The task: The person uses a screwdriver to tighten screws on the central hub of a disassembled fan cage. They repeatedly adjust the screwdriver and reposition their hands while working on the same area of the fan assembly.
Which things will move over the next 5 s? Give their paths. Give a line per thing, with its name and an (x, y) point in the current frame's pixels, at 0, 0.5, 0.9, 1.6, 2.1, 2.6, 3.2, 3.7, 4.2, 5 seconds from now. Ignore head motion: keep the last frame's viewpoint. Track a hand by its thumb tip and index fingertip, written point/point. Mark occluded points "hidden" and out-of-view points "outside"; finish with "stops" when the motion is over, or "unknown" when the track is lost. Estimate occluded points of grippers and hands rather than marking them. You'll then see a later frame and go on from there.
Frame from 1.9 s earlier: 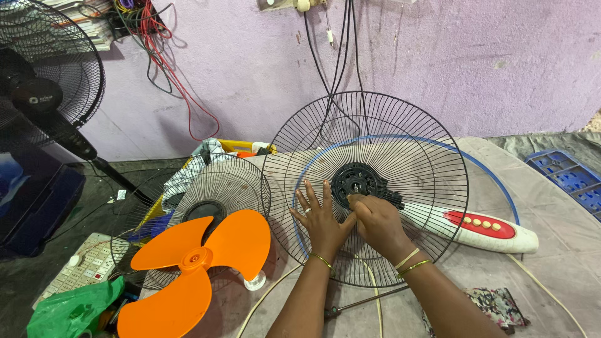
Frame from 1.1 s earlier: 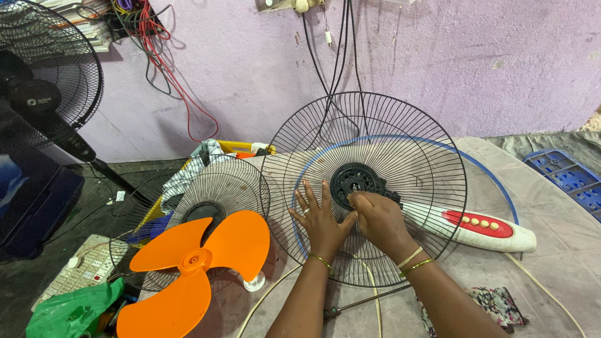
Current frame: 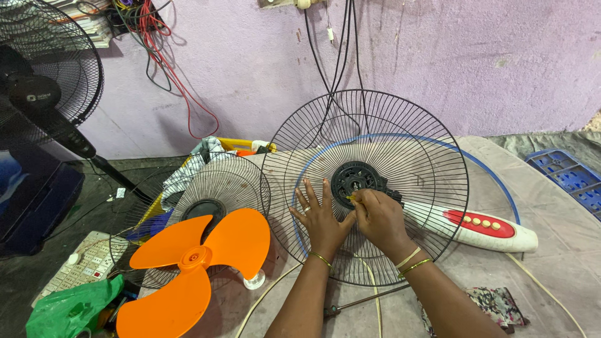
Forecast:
yellow-handled screwdriver: (353, 198) (348, 197) (353, 201) (364, 202) (345, 205) (386, 190) (389, 183) (419, 171) (449, 174) (460, 193)
black wire fan cage with hub and white stand: (358, 185) (358, 185) (358, 185) (358, 185) (358, 185) (358, 185) (358, 185) (351, 192) (352, 198) (350, 216)
left hand: (358, 213)/(324, 180) (354, 210)/(323, 180) (360, 215)/(327, 182) (372, 218)/(338, 181) (354, 217)/(322, 185) (357, 218)/(321, 187) (346, 212)/(321, 190) (334, 209)/(310, 190) (329, 212)/(310, 196) (329, 232)/(305, 215)
right hand: (355, 202)/(359, 199) (351, 204)/(353, 201) (357, 209)/(358, 204) (367, 208)/(372, 208) (347, 210)/(350, 207) (382, 189)/(396, 180) (385, 185)/(398, 174) (410, 170)/(430, 163) (441, 170)/(462, 166) (457, 189)/(479, 184)

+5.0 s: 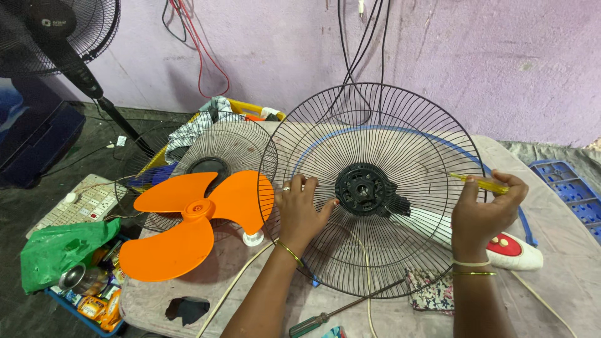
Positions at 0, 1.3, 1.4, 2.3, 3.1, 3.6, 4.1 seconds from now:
yellow-handled screwdriver: (477, 182) (361, 305) (362, 305) (406, 199) (393, 207) (396, 208) (388, 212)
left hand: (337, 202)/(316, 182) (360, 211)/(338, 182) (360, 211)/(337, 183) (371, 227)/(339, 178) stops
right hand: (475, 178)/(499, 176) (370, 326)/(373, 308) (371, 319)/(369, 305) (408, 200)/(408, 196) (392, 206)/(392, 203) (394, 206)/(396, 202) (382, 213)/(384, 207)

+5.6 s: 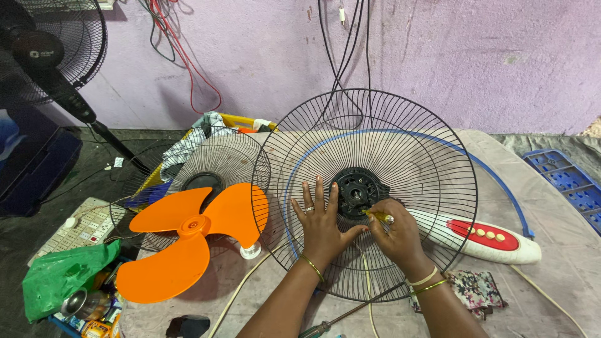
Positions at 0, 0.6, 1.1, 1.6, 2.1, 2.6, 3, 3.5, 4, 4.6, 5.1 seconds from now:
yellow-handled screwdriver: (379, 216) (381, 217) (390, 208) (362, 230) (410, 198) (413, 207) (462, 194) (474, 196) (505, 210) (423, 222) (431, 203)
floral cloth: (462, 292) (462, 292) (462, 292) (462, 292) (462, 292) (462, 292) (462, 292) (440, 282) (403, 238) (378, 227) (346, 220)
left hand: (366, 230)/(332, 185) (368, 231)/(334, 184) (368, 231)/(333, 185) (360, 224)/(335, 184) (370, 231)/(334, 184) (368, 228)/(336, 186) (390, 242)/(375, 212) (440, 313)/(433, 306) (382, 237)/(391, 235) (362, 219)/(367, 217) (320, 216)/(328, 213)
right hand: (373, 217)/(375, 210) (374, 218)/(377, 211) (383, 206)/(384, 205) (359, 230)/(362, 221) (416, 194)/(415, 194) (411, 204)/(410, 202) (465, 190)/(467, 189) (476, 193)/(477, 192) (509, 207)/(511, 203) (425, 225)/(426, 221) (429, 200)/(423, 192)

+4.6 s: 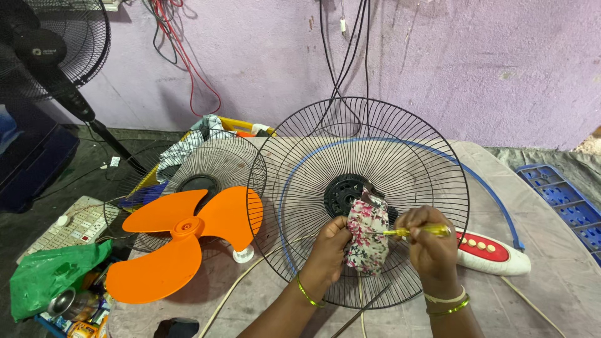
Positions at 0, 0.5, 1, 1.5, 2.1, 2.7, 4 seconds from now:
yellow-handled screwdriver: (413, 231) (422, 212) (381, 228) (377, 227) (380, 225) (384, 232) (376, 229)
floral cloth: (368, 235) (337, 227) (307, 193) stops
left hand: (353, 227)/(359, 224) (312, 223)/(320, 219) (297, 210)/(304, 191) (325, 214)/(309, 191) stops
right hand: (415, 234)/(416, 230) (419, 210)/(414, 201) (374, 231)/(372, 223) (370, 229)/(368, 222) (372, 225)/(371, 222) (377, 231)/(376, 225) (368, 228)/(369, 222)

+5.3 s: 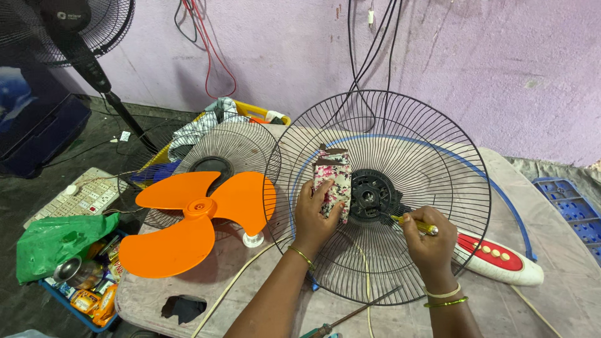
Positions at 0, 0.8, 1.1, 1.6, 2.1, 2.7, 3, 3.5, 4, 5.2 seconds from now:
yellow-handled screwdriver: (415, 224) (398, 227) (389, 230) (382, 231) (365, 220) (367, 221) (365, 223) (366, 221) hidden (367, 222)
floral cloth: (332, 182) (331, 183) (324, 212) (316, 210) (314, 213) (315, 211) (314, 212) (313, 212) (312, 216) (306, 242)
left hand: (342, 204)/(330, 181) (351, 214)/(352, 199) (365, 225)/(366, 211) (354, 221)/(356, 208) (359, 218)/(360, 212) (360, 222)/(360, 212) (361, 222)/(361, 211) (360, 222)/(362, 211) (360, 220)/(360, 212) (359, 223)/(365, 212)
right hand: (407, 216)/(411, 223) (389, 223)/(391, 222) (381, 226)/(383, 223) (373, 229)/(374, 223) (367, 226)/(365, 212) (357, 225)/(367, 211) (362, 229)/(365, 216) (361, 226)/(365, 212) (366, 234)/(359, 220) (376, 234)/(367, 213)

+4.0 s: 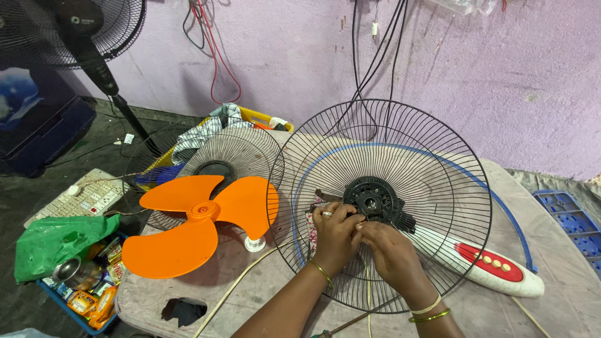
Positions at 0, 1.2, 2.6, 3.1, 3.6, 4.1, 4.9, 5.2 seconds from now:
yellow-handled screwdriver: hidden (369, 228) (370, 232) (366, 237) (371, 230) (370, 237) (402, 231) (412, 237)
floral cloth: (315, 221) (308, 246) stops
left hand: (362, 226)/(362, 219) (361, 230)/(367, 219) (360, 229)/(364, 218) (360, 230)/(365, 219) (363, 231)/(366, 219) (364, 230)/(365, 218) (367, 231)/(367, 216) (363, 226)/(358, 203)
right hand: (368, 240)/(362, 226) (378, 241)/(369, 220) (364, 239)/(368, 224) (370, 241)/(362, 226) (359, 238)/(370, 228) (370, 240)/(373, 229) (391, 227)/(397, 220) (395, 228)/(402, 226)

